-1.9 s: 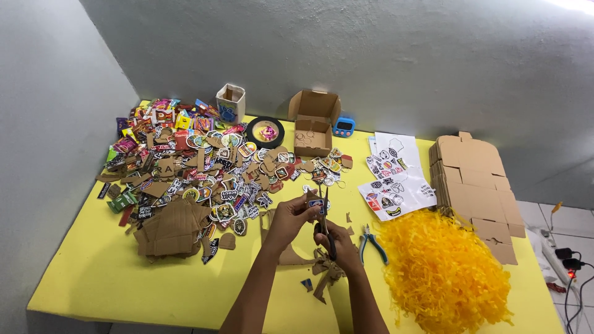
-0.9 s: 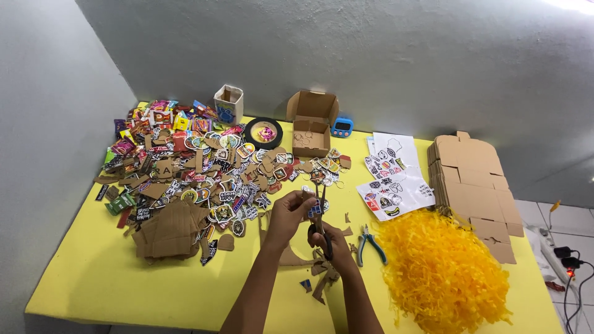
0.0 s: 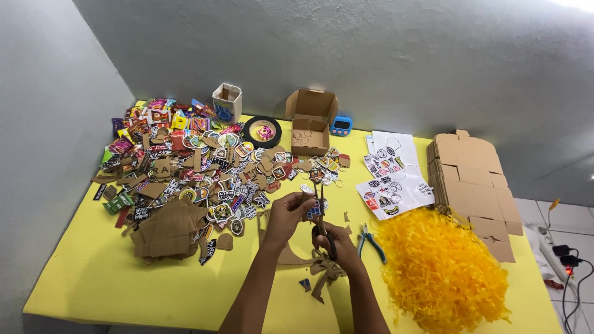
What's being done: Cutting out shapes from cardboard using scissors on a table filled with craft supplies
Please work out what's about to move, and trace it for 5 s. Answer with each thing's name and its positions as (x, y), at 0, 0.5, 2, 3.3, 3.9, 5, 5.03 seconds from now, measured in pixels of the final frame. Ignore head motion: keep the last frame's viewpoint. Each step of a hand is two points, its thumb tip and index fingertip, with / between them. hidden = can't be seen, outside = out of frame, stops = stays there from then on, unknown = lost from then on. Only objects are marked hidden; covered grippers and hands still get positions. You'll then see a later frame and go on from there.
left hand: (318, 202)/(317, 197) (317, 202)/(316, 198) (313, 207)/(311, 196) (308, 206)/(304, 197) (308, 205)/(303, 196) (316, 207)/(313, 195) (316, 207)/(313, 195)
right hand: (315, 236)/(308, 233) (315, 232)/(313, 240) (317, 240)/(310, 222) (311, 243)/(303, 225) (310, 240)/(303, 221) (315, 238)/(309, 223) (314, 238)/(309, 223)

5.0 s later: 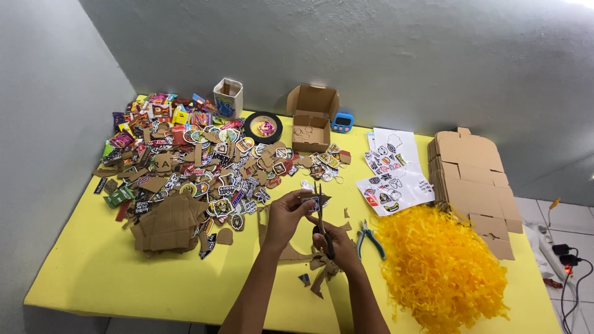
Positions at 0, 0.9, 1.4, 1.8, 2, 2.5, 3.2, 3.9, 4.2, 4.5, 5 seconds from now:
black-handled scissors: (320, 221) (315, 220) (311, 222) (311, 225) (312, 224) (319, 188) (320, 186) (316, 183) stops
small cardboard piece with blue sticker: (314, 201) (307, 202) (303, 201) (301, 204) (302, 203) (309, 171) (312, 168) stops
left hand: (314, 202)/(311, 190) (308, 203)/(304, 194) (298, 206)/(298, 203) (300, 209)/(301, 208) (302, 208)/(302, 207) (307, 172)/(307, 169) (306, 165)/(307, 159) stops
right hand: (313, 234)/(307, 218) (306, 234)/(303, 220) (300, 230)/(300, 220) (301, 230)/(299, 221) (303, 230)/(300, 221) (307, 198)/(307, 190) (310, 199)/(309, 190) (308, 190)/(302, 185) (307, 186)/(301, 191) (306, 184)/(304, 193) (307, 188)/(305, 195)

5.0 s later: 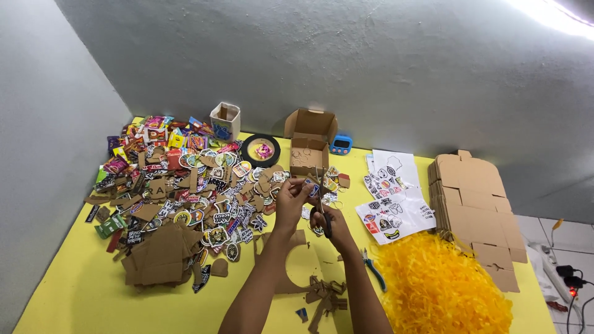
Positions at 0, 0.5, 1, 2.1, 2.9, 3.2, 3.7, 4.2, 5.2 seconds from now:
black-handled scissors: (319, 203) (320, 204) (315, 207) (323, 216) stops
small cardboard piece with blue sticker: (312, 187) (312, 190) (308, 191) (315, 197) (313, 197) (311, 197) (314, 198) stops
left hand: (311, 185)/(305, 181) (311, 189)/(305, 186) (306, 189)/(300, 184) (314, 196)/(310, 187) (313, 200)/(311, 186) (313, 199)/(313, 185) (316, 199)/(312, 188) (318, 203)/(313, 192) (320, 204)/(317, 189)
right hand: (309, 212)/(307, 218) (310, 214)/(305, 215) (307, 217)/(302, 216) (315, 227)/(309, 216) (312, 232)/(306, 219) stops

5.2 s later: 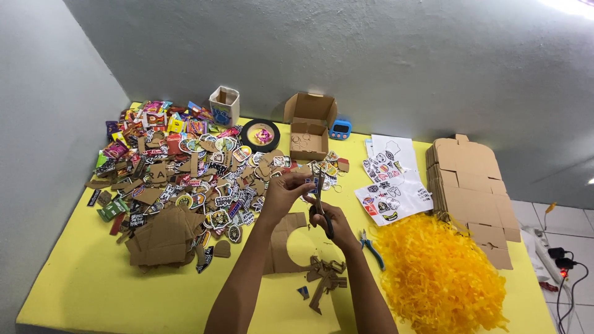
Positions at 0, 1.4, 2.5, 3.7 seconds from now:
left hand: (315, 187)/(312, 172) (316, 192)/(313, 179) (315, 192)/(310, 181) (307, 192)/(307, 183)
right hand: (311, 215)/(304, 204) (310, 216)/(310, 225) (310, 216)/(304, 210) (310, 223)/(305, 216)

